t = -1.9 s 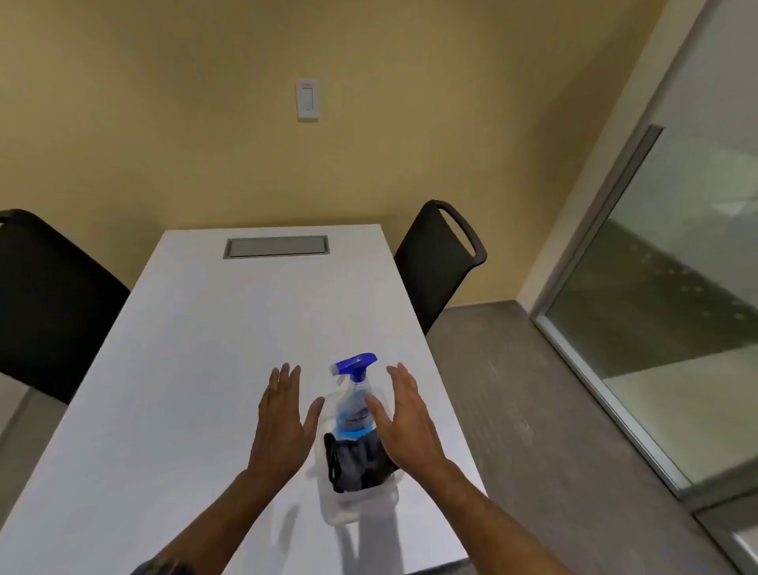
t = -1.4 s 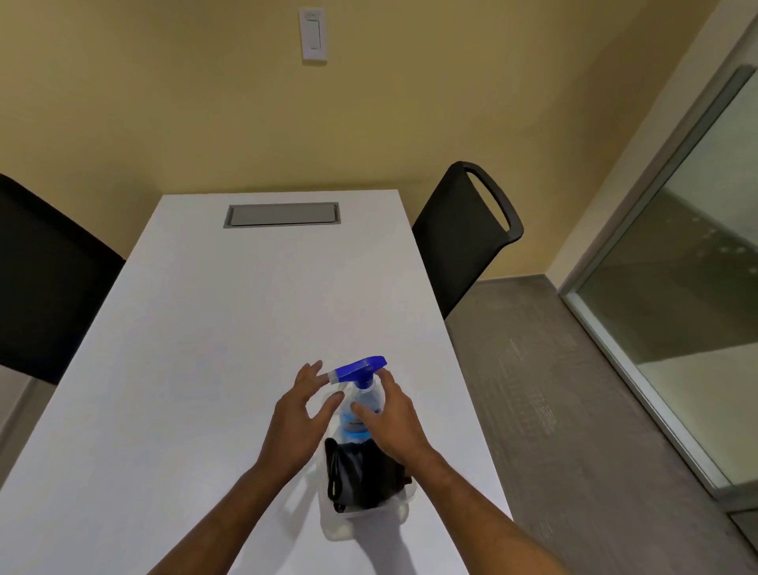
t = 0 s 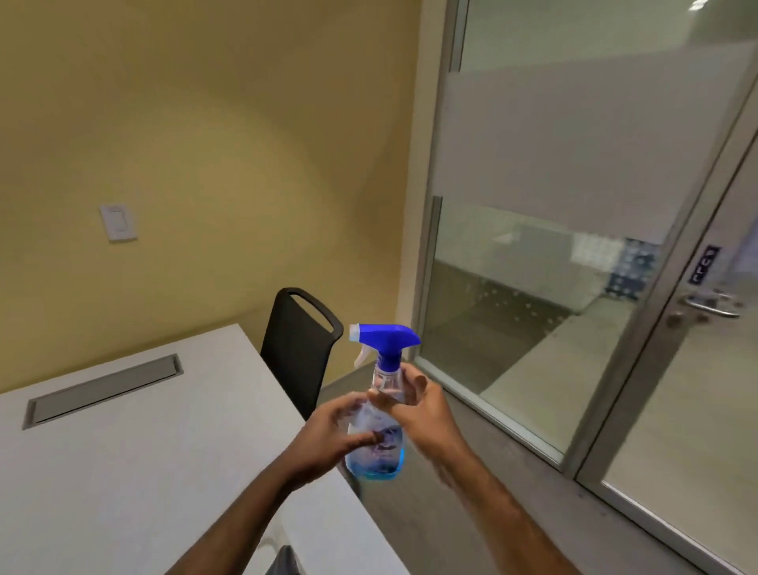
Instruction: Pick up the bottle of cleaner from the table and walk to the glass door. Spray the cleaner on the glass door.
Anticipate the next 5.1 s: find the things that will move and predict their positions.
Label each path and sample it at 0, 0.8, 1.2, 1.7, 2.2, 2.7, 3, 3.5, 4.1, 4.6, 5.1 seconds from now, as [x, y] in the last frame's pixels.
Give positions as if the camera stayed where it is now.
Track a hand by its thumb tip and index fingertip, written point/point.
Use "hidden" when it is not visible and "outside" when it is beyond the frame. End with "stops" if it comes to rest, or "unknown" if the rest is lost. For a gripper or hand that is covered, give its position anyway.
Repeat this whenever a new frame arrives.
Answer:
spray bottle with blue nozzle: [380, 408] outside outside outside outside outside outside outside outside outside outside
left hand: [381, 437]/[382, 402] outside outside outside outside outside outside outside outside outside outside
right hand: [369, 395]/[383, 368] outside outside outside outside outside outside outside outside outside outside

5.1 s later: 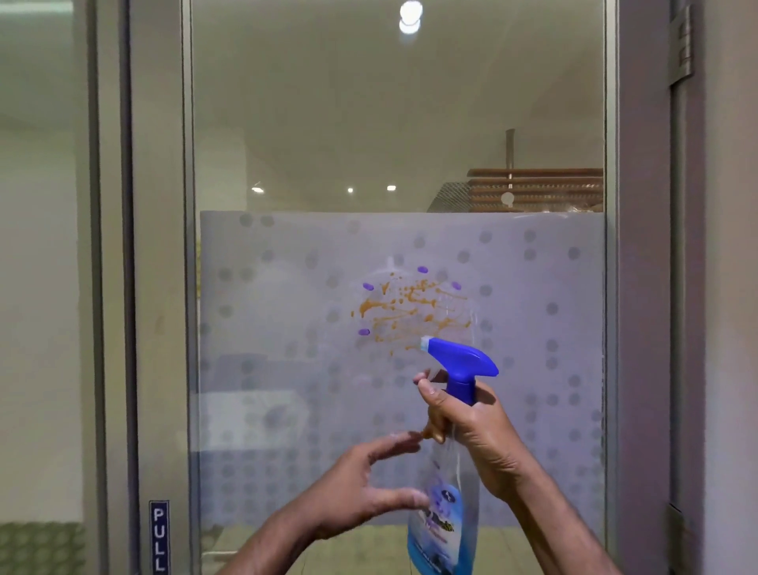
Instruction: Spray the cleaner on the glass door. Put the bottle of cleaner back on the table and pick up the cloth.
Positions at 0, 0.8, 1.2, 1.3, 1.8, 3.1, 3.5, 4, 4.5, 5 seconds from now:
spray bottle with blue nozzle: [450, 468] outside outside hidden hidden hidden hidden hidden hidden hidden
left hand: [428, 497]/[421, 438] outside outside unknown
right hand: [420, 381]/[416, 385] outside outside unknown

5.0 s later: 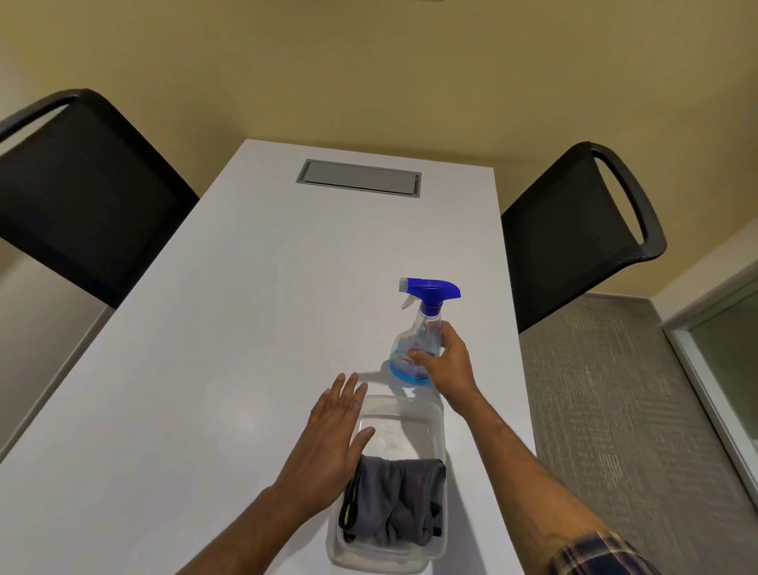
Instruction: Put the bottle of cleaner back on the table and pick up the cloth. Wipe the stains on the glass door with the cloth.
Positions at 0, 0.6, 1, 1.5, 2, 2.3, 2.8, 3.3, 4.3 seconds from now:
dark grey cloth: [393, 502] [393, 502] [385, 499] [387, 501] [407, 492] [437, 490] [599, 505] outside hidden
left hand: [370, 424]/[362, 377] [398, 517]/[351, 422] [395, 551]/[354, 440] [394, 551]/[356, 442] [398, 550]/[356, 443] [388, 504]/[373, 462] [527, 456]/[502, 438] outside unknown
right hand: [410, 349]/[423, 328] [407, 445]/[412, 413] [394, 480]/[394, 444] [389, 469]/[392, 451] [424, 466]/[415, 446] [466, 470]/[454, 452] [647, 516]/[640, 478] outside unknown

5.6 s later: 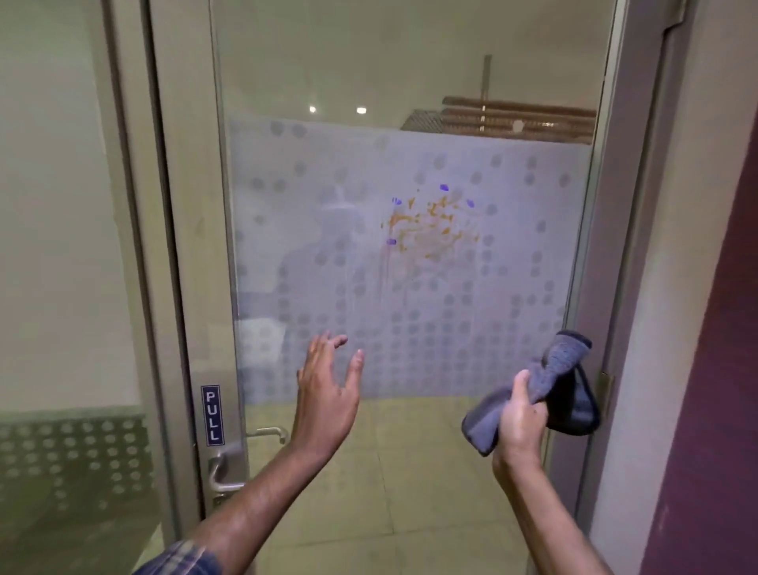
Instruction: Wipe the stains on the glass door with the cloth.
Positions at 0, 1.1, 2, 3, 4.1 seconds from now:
dark grey cloth: [535, 394] [386, 316] [517, 233] [485, 275] [451, 198]
left hand: [359, 357]/[349, 344] [317, 285]/[301, 257] [327, 285]/[305, 258] [332, 280]/[306, 253] [335, 276]/[310, 249]
right hand: [522, 372]/[511, 380] [340, 340]/[351, 294] [480, 211]/[508, 203] [445, 254]/[464, 245] [407, 194]/[419, 161]

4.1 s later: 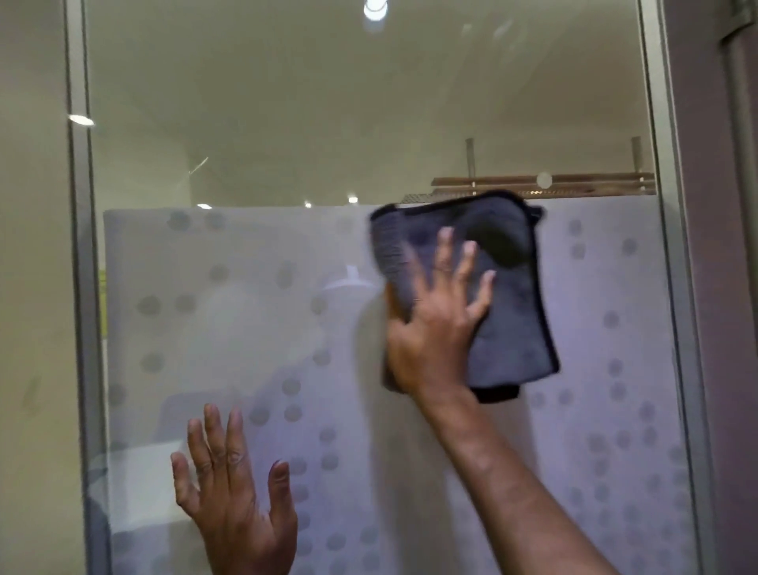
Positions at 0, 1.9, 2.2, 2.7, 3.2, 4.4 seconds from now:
dark grey cloth: [464, 294] hidden [600, 416] [404, 318] [429, 529] [402, 513]
left hand: [276, 454]/[234, 406] [256, 451]/[230, 409] [278, 441]/[233, 409] [279, 448]/[236, 408] [271, 446]/[224, 410] [271, 447]/[220, 409]

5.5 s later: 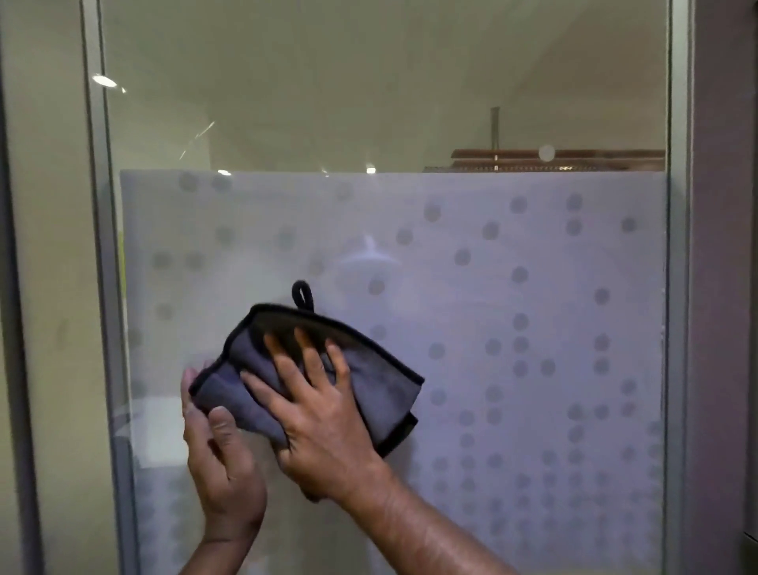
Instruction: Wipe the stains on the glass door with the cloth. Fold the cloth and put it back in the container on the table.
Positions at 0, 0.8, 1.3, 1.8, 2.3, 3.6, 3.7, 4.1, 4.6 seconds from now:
dark grey cloth: [310, 385] outside outside hidden hidden hidden hidden hidden hidden
left hand: [215, 408]/[198, 373] outside unknown
right hand: [276, 430]/[255, 371] outside outside unknown

